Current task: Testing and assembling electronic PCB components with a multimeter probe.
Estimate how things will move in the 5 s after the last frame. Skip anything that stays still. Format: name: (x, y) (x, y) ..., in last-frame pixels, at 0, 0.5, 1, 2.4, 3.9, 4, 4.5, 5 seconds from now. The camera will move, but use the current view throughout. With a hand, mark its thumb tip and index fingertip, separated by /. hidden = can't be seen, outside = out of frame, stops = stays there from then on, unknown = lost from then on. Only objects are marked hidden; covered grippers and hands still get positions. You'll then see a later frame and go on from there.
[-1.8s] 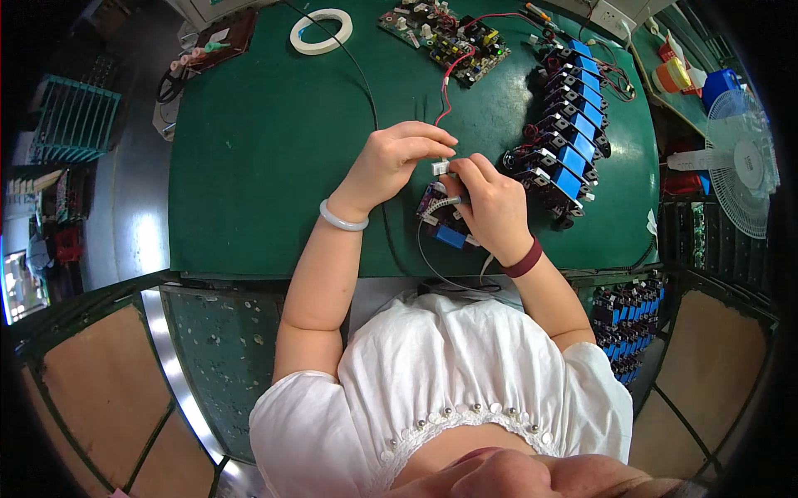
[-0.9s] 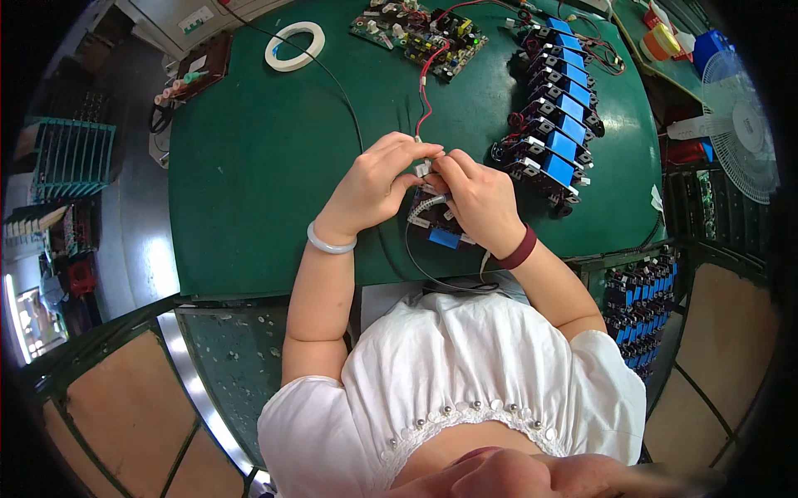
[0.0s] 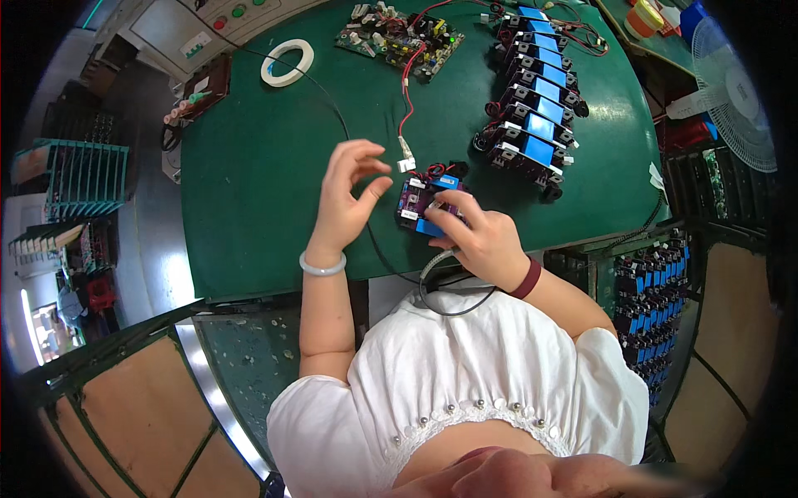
purple circuit board with blue capacitors: (429, 204) (430, 185) stops
gray test probe with yellow clip lead: (449, 253) (483, 244) (567, 257) (498, 194) stops
left hand: (392, 186)/(384, 152) (423, 218)/(414, 200) (456, 266)/(469, 254) (391, 196)/(388, 189) (392, 199)/(386, 194) (393, 200)/(388, 194) (398, 200)/(392, 194) (400, 199)/(393, 194)
right hand: (437, 244)/(435, 215) (452, 223)/(446, 207) (577, 251)/(532, 229) (471, 184)/(473, 178) (482, 170)/(486, 191) (482, 173)/(486, 193) (480, 171)/(490, 190) (482, 170)/(483, 192)

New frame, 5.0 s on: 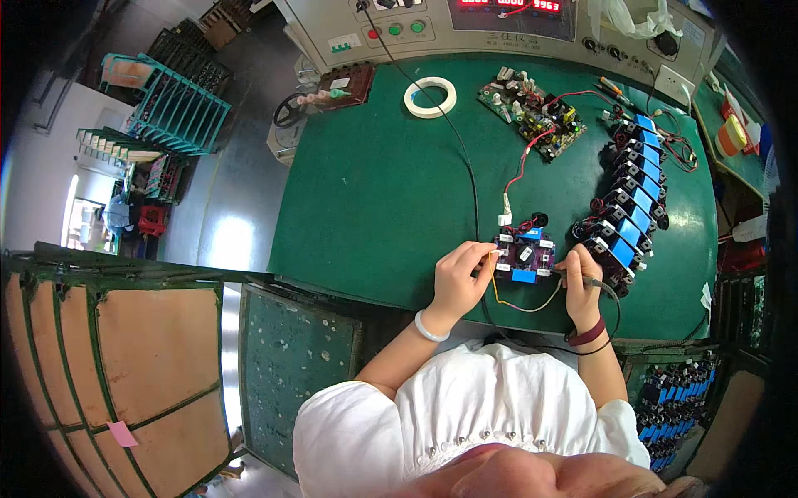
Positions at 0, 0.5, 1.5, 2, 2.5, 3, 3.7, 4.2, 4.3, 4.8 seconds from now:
gray test probe with yellow clip lead: (582, 279) (583, 277) (535, 265) (536, 258) (543, 259) (545, 264) (545, 260) (553, 266) (565, 278) (502, 243)
left hand: (497, 256)/(493, 250) (497, 255)/(495, 249) (493, 258)/(489, 250) (497, 254)/(493, 250) (498, 258)/(493, 253) (496, 256)/(493, 250) (498, 257)/(493, 252) (489, 251)/(486, 246) (490, 270)/(489, 265) (495, 194)/(496, 190)
right hand: (571, 253)/(564, 272) (572, 252)/(564, 272) (519, 257)/(519, 251) (519, 249)/(521, 248) (525, 247)/(525, 251) (536, 241)/(525, 260) (529, 241)/(523, 259) (539, 248)/(531, 259) (552, 257)/(536, 264) (502, 238)/(512, 206)

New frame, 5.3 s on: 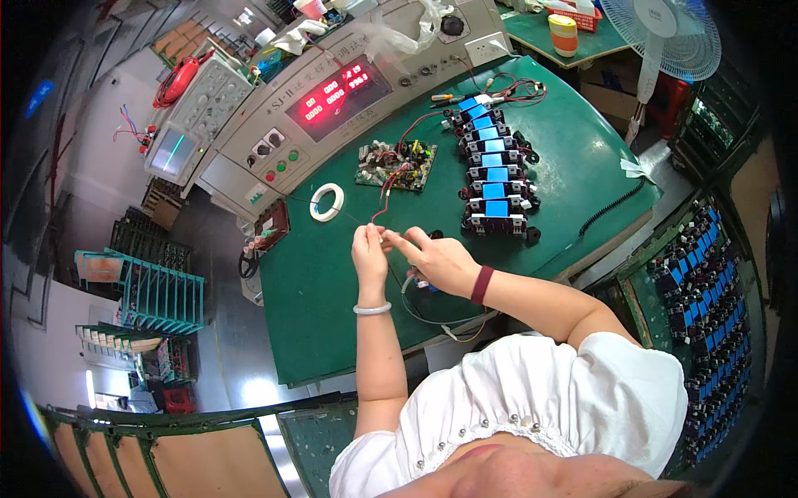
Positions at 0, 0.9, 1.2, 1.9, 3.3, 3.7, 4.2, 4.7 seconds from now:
purple circuit board with blue capacitors: (425, 279) (446, 265) (444, 262) (436, 267) stops
gray test probe with yellow clip lead: (415, 270) (518, 265) (582, 242) (371, 321) (319, 311) (320, 301) stops
red power lead with white connector: (383, 208) (404, 219) stops
white plug with red and black wires: (484, 100) (484, 100) (484, 100) (484, 100) (516, 115) (524, 115) stops
left hand: (368, 224)/(380, 228) (439, 280)/(438, 256) (437, 282)/(432, 257) (350, 342)/(362, 332) (329, 340)/(313, 334) (342, 346)/(327, 338) (410, 349)/(404, 337) (424, 396)/(415, 388)
right hand: (413, 269)/(395, 239) (599, 345)/(605, 419) (574, 343)/(576, 398) (442, 276)/(422, 260) (518, 122)/(515, 110) (527, 97)/(519, 80) unknown

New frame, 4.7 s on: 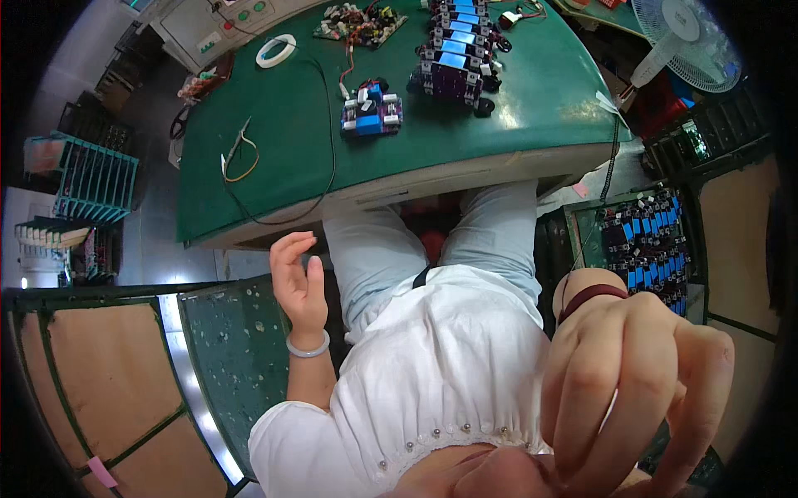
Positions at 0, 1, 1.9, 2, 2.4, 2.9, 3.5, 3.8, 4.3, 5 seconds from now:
purple circuit board with blue capacitors: (370, 112) (370, 112) (370, 112) (370, 112) (370, 112) (370, 112) (370, 112) (367, 116) (413, 128) (436, 149)
left hand: (319, 257)/(310, 244) outside unknown
right hand: outside outside (636, 29)/(646, 23) (658, 59)/(670, 53) (653, 258)/(681, 259) (665, 309)/(692, 330) (393, 160)/(394, 142) (375, 158)/(372, 131) (426, 178)/(428, 142) (455, 198)/(449, 176)

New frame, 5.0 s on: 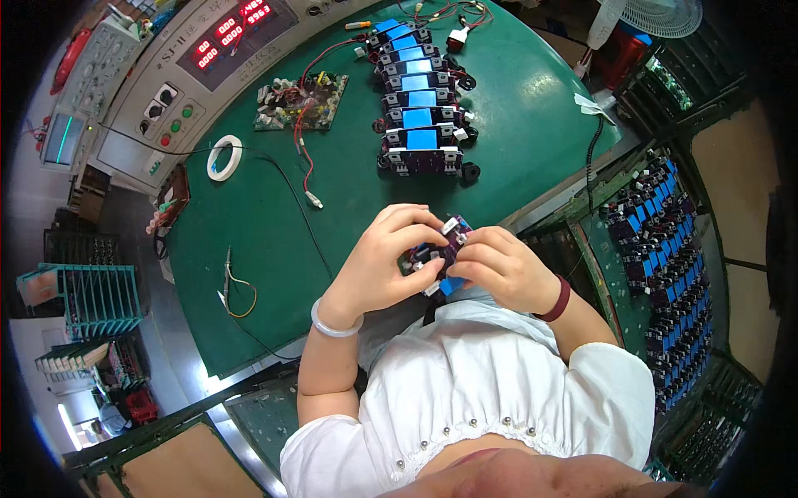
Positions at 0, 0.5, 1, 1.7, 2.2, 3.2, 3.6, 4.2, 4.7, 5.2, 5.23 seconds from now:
purple circuit board with blue capacitors: (439, 255) (436, 251) (432, 236) (390, 182) (382, 169) (389, 175) (398, 175) (417, 176) stops
left hand: (436, 270)/(444, 239) (400, 279)/(398, 251) (412, 270)/(409, 243) (371, 194)/(363, 182) (360, 182)/(351, 172) (368, 194)/(350, 164) (374, 198)/(357, 167) (389, 202)/(373, 171) (395, 202)/(378, 167) (390, 203)/(378, 181) (390, 203)/(378, 183)
right hand: (469, 285)/(457, 271) (466, 279)/(458, 257) (459, 255)/(452, 227) (416, 209)/(421, 175) (417, 186)/(428, 164) (433, 198)/(440, 189) (439, 201)/(443, 193) (455, 209)/(459, 197) (428, 196)/(419, 146) (427, 194)/(410, 162) (426, 193)/(410, 164)

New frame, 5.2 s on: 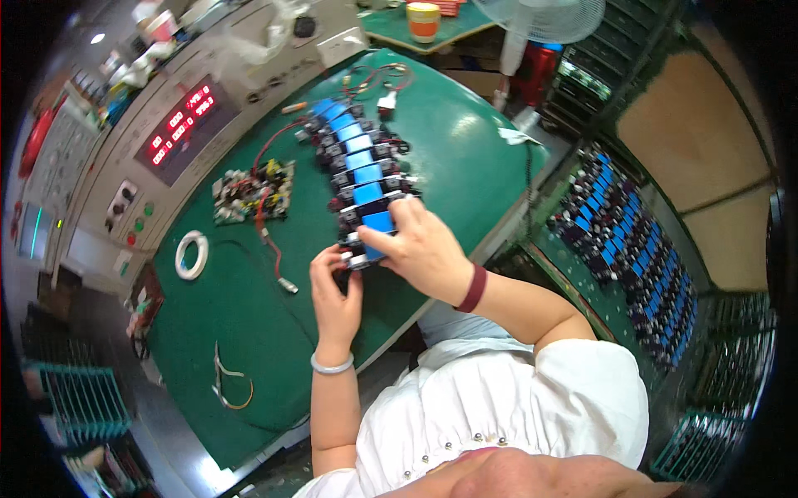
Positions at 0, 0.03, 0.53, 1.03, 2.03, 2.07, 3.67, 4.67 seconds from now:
purple circuit board with blue capacitors: (375, 243) (372, 243) (448, 265) (551, 268) (558, 245) (559, 241) (556, 247) (552, 247)
purple circuit board with blue capacitors: (377, 219) (375, 222) (447, 233) (552, 254) (557, 231) stops
left hand: (355, 275)/(339, 258) (354, 275)/(340, 260) (353, 282)/(335, 253) (338, 280)/(323, 254) stops
right hand: (386, 259)/(365, 234) (385, 258)/(365, 236) (456, 277)/(449, 248) (547, 278)/(554, 256) (556, 253)/(566, 230) (557, 249)/(569, 227) (554, 255)/(559, 230) (553, 258)/(556, 230)

